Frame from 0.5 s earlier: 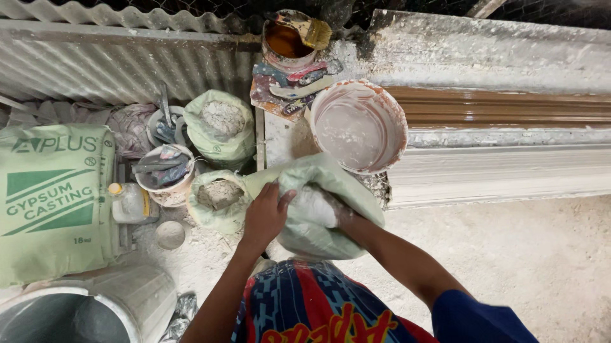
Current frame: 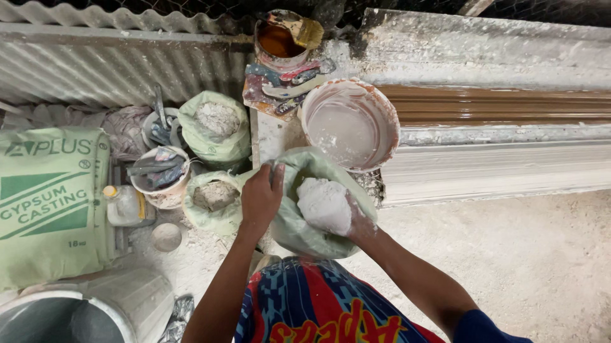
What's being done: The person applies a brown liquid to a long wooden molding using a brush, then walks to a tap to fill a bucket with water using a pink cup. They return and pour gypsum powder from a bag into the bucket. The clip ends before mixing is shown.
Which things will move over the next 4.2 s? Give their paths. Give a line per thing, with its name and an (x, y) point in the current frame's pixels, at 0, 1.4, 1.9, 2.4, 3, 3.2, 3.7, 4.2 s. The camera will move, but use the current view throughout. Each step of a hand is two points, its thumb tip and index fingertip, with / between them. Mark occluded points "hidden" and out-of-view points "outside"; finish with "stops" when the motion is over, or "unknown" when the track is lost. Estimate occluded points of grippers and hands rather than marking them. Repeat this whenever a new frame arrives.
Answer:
left hand: (282, 167)/(274, 167) (282, 168)/(275, 176) (304, 184)/(293, 182) (289, 186)/(283, 186) (291, 183)/(282, 182) (288, 183)/(281, 181) (289, 161)/(283, 166) (289, 161)/(282, 164)
right hand: (297, 210)/(282, 179) (322, 211)/(315, 209) (304, 209)/(306, 203) (285, 185)/(286, 177) (284, 199)/(279, 186) (290, 202)/(285, 184) (308, 195)/(303, 170) (345, 108)/(341, 91)

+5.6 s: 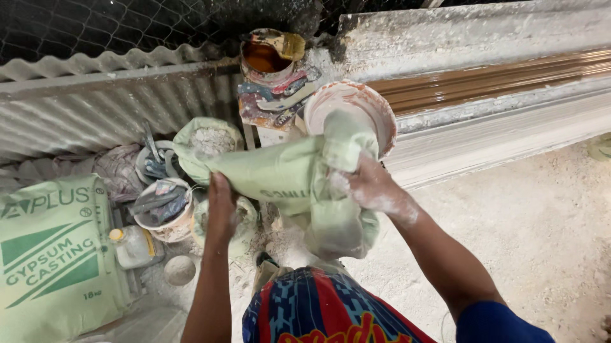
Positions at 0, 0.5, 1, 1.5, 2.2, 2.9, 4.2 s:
open light green gypsum bag: (301, 181) (297, 106) (339, 80) (348, 113) (325, 95) (341, 98) (351, 97)
left hand: (218, 177)/(223, 170) (177, 97)/(185, 116) (263, 20)/(248, 53) (355, 42)/(349, 23) (257, 105)/(240, 107) (290, 112)/(271, 124) (339, 102)/(302, 114)
right hand: (334, 182)/(321, 162) (369, 54)/(354, 18) (367, 34)/outside (333, 49)/(327, 38) (370, 20)/(366, 17) (373, 15)/(359, 11) (357, 18)/(353, 16)

